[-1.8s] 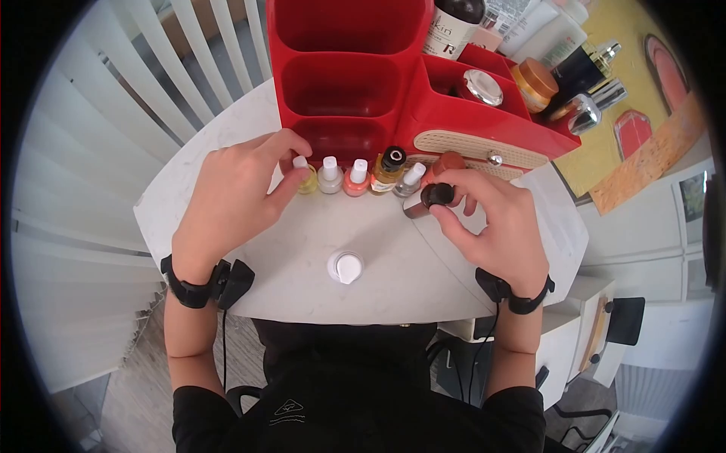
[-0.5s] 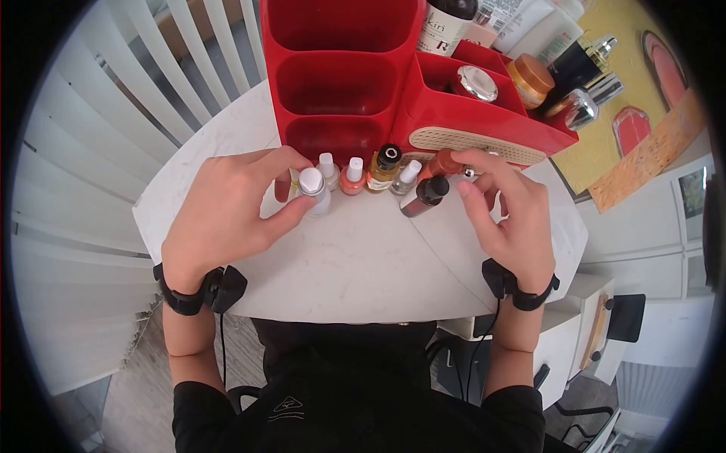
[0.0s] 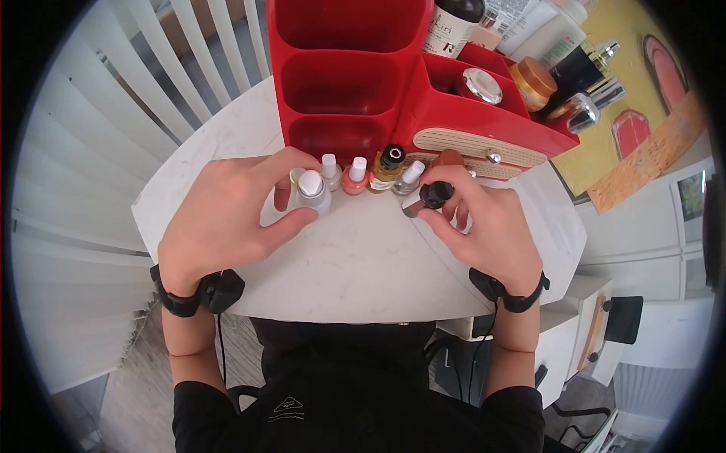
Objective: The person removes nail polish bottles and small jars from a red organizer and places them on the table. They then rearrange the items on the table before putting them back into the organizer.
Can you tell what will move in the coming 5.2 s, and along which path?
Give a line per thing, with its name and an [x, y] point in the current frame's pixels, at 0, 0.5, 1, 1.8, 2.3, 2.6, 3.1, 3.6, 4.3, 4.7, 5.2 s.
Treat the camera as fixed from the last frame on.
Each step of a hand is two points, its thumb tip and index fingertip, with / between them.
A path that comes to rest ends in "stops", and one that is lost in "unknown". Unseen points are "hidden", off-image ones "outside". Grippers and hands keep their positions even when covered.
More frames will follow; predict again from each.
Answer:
white pump bottle: [313, 191] [313, 197] [344, 252] [347, 267] [348, 268] [346, 272] [343, 278] [333, 268] stops
dark brown bottle with black cap: [428, 198] [380, 264] [383, 269] [383, 269] [383, 269] [383, 278] [381, 277] [368, 265] [365, 268] stops
tall coral bottle: [444, 163] [444, 163] [439, 172] [416, 242] [420, 271] [417, 272] [416, 282] [404, 275] [403, 269] stops
left hand: [299, 213]/[313, 169] [303, 215]/[311, 181] [331, 273]/[343, 243] [345, 296]/[376, 254] [345, 299]/[374, 259] [343, 301]/[373, 264] [334, 302]/[373, 263] [328, 294]/[362, 254] [325, 293]/[360, 251] stops
right hand: [430, 215]/[433, 188] [383, 278]/[385, 258] [446, 185]/[453, 151] [419, 251]/[420, 232] [415, 284]/[413, 263] [403, 290]/[404, 261] [396, 301]/[403, 269] [383, 290]/[383, 261] [376, 296]/[387, 260] [379, 296]/[382, 253] [392, 286]/[386, 255]

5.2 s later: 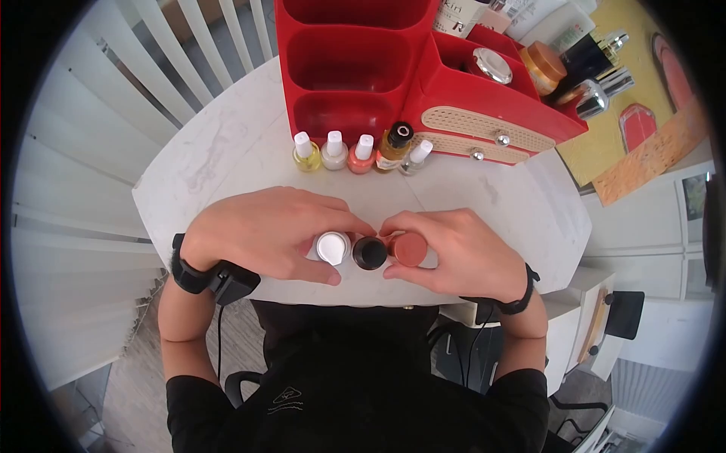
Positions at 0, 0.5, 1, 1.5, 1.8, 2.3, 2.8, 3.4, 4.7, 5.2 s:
yellow nail polish bottle: [306, 153] [306, 153] [300, 174] [348, 219] stops
milky white nail polish bottle: [334, 152] [334, 152] [334, 152] [334, 152] [334, 152] [331, 154] [336, 187] [317, 218] [321, 213] [321, 213]
coral nail polish bottle: [361, 155] [361, 155] [361, 155] [361, 155] [361, 155] [361, 155] [361, 155] [361, 155] [295, 232] [297, 237]
amber oil bottle with black cap: [394, 146] [394, 146] [394, 146] [394, 146] [394, 146] [394, 146] [401, 158] [419, 215] [421, 225] [421, 225]
clear nail polish bottle: [416, 157] [416, 157] [415, 188] [382, 218] stops
left hand: [326, 280]/[362, 233] [274, 152]/[290, 130] [281, 178]/[293, 160] [316, 229]/[345, 212] [310, 225]/[342, 211] [316, 159]/[322, 141] [314, 191]/[329, 175] [286, 230]/[315, 210] [281, 242]/[295, 229] [285, 208]/[320, 198]
right hand: [398, 269]/[392, 236] [428, 180]/[430, 143] [431, 193]/[428, 175] [402, 227]/[383, 211] [404, 225]/[380, 210] [395, 174]/[395, 131] [404, 177]/[410, 150] [428, 233]/[423, 206] [440, 244]/[416, 204] [439, 248]/[417, 208]

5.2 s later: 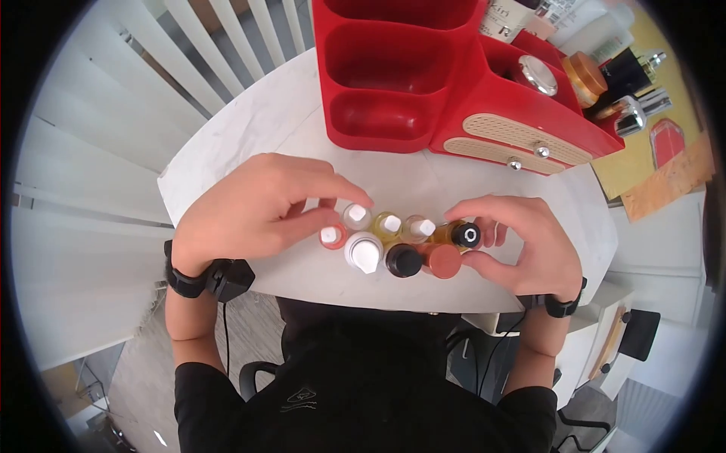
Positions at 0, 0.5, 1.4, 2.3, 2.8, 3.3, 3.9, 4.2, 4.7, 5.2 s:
tall coral bottle: [439, 259] [439, 259] [439, 259] [439, 259] [439, 259] [439, 259] [439, 259] [440, 262] [479, 187] [485, 162]
yellow nail polish bottle: [388, 225] [388, 225] [388, 225] [371, 196] [371, 154] stops
milky white nail polish bottle: [356, 215] [368, 175] [397, 155] stops
coral nail polish bottle: [331, 236] [331, 236] [331, 236] [331, 236] [331, 236] [331, 236] [331, 155] [341, 152] [345, 146] [345, 146]
amber oil bottle with black cap: [457, 234] [446, 189] [431, 156] stops
clear nail polish bottle: [420, 229] [420, 229] [420, 229] [448, 199] [452, 167] [454, 165] stops
left hand: [319, 208]/[357, 200] [352, 179]/[368, 168] [364, 207]/[395, 200] [362, 189]/[372, 185] [355, 149]/[358, 136] [303, 245]/[335, 217] [315, 154]/[319, 140] [328, 150]/[327, 134] [313, 247]/[341, 210] [344, 273]/[367, 238]
right hand: [472, 258]/[455, 216] [453, 216]/[449, 180] [455, 216]/[436, 182] [459, 203]/[451, 185] [465, 170]/[462, 148] [467, 176]/[464, 146] [449, 280]/[454, 230] [441, 287]/[440, 245] [481, 210]/[482, 173] [487, 174]/[504, 147]

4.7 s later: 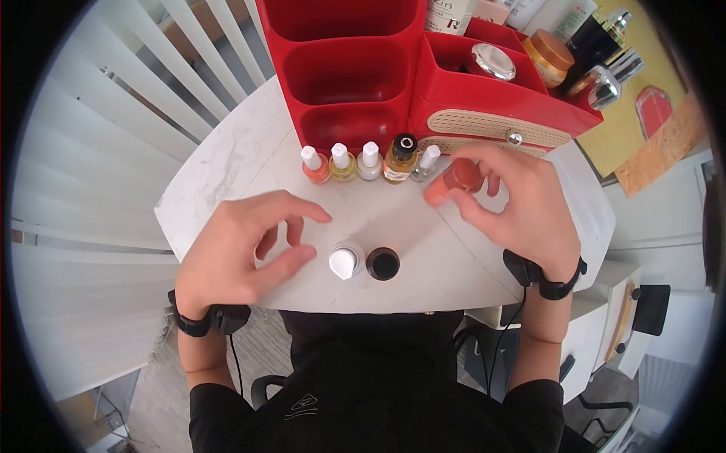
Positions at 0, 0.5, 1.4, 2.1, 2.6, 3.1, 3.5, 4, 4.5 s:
white pump bottle: [345, 260] [344, 259] [321, 182] stops
dark brown bottle with black cap: [382, 263] [382, 263] [384, 260] [360, 182] stops
tall coral bottle: [453, 181] [455, 156] [457, 153] [457, 153] [457, 153] [457, 157] [462, 174] [398, 257] [391, 267]
coral nail polish bottle: [314, 165] [314, 165] [314, 165] [314, 165] [308, 155] [281, 189] [334, 249] [357, 261] [356, 262]
left hand: [298, 256]/[320, 219] [331, 278]/[348, 243] [318, 198]/[313, 166] [279, 176]/[281, 141] [293, 170]/[312, 139] [267, 191]/[272, 173] [326, 255]/[333, 239] [350, 276]/[360, 250] [306, 202]/[290, 164]
right hand: [458, 203]/[454, 167] [460, 167]/[473, 138] [390, 282]/[386, 248] [363, 201]/[359, 159] [364, 200]/[368, 147] [456, 169]/[472, 140] [462, 179]/[476, 150] [411, 266]/[393, 243] [397, 274]/[392, 227]

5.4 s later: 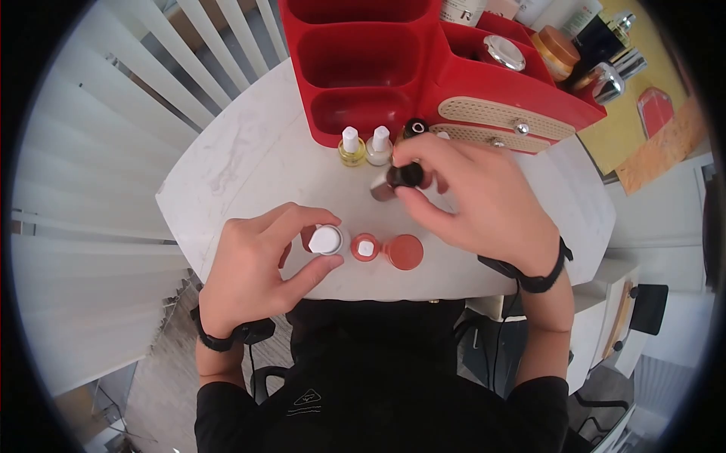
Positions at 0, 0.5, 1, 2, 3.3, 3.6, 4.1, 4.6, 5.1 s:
dark brown bottle with black cap: [397, 181] [449, 242] [433, 252] stops
yellow nail polish bottle: [352, 148] [352, 148] [350, 147] [363, 214] [356, 219] stops
milky white nail polish bottle: [379, 147] [379, 147] [379, 147] [379, 147] [338, 184] [327, 201] [327, 209] [328, 208] [326, 172]
amber oil bottle with black cap: [413, 133] [413, 133] [413, 133] [413, 133] [412, 147] [409, 153] [424, 208] [425, 219] [423, 221]
clear nail polish bottle: [435, 147] [435, 147] [435, 147] [404, 202] [386, 218] stops
left hand: [326, 262]/[328, 224] [308, 272]/[327, 222] [334, 156]/[347, 126] [352, 228]/[366, 216] [324, 189]/[340, 176] [304, 213]/[331, 197] [297, 209]/[333, 194] [295, 206]/[332, 193] [318, 176]/[328, 164]
right hand: [409, 193]/[407, 167] [460, 256]/[453, 233] [452, 259]/[444, 224] [431, 205]/[421, 190] [410, 156]/[423, 123] [416, 164]/[420, 136] [438, 222]/[425, 184] [474, 215]/[430, 180] [444, 235]/[418, 207]

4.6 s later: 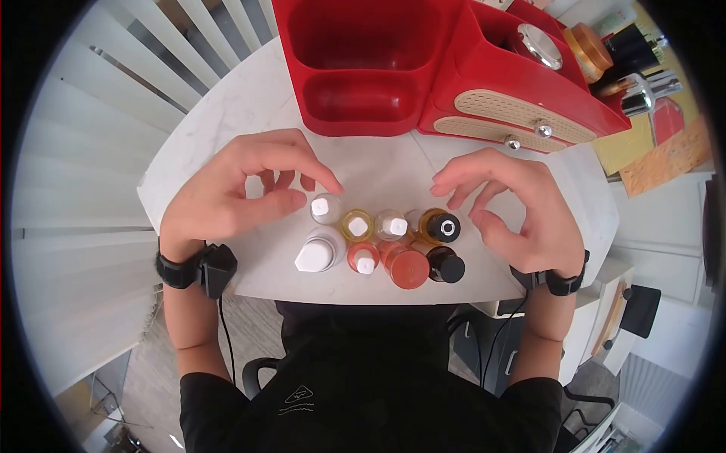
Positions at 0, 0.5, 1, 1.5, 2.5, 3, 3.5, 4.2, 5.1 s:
dark brown bottle with black cap: [444, 264] [444, 264] [444, 264] [444, 264] [444, 264] [444, 264] [444, 264] [444, 264] [454, 153]
yellow nail polish bottle: [357, 225] [357, 225] [357, 225] [357, 225] [360, 226] [356, 223] [357, 220] [413, 139] [413, 139]
milky white nail polish bottle: [324, 208] [322, 165] [327, 135] [319, 141] stops
amber oil bottle with black cap: [434, 225] [431, 226] [383, 149] [351, 132] stops
clear nail polish bottle: [392, 225] [392, 225] [392, 225] [392, 225] [393, 172] [385, 141] stops
left hand: [287, 206]/[329, 191] [313, 170]/[324, 155] [325, 135]/[327, 118] [311, 146]/[310, 133] [333, 219]/[364, 220] [303, 135]/[317, 123] [275, 126]/[285, 112] [266, 221]/[295, 197] [352, 286]/[380, 243]
right hand: [488, 222]/[444, 183] [453, 242]/[429, 212] [396, 162]/[396, 130] [374, 144]/[369, 102] [409, 176]/[402, 165] [401, 140]/[395, 124] [384, 228]/[367, 210] [432, 143]/[426, 121] [459, 161]/[463, 138]

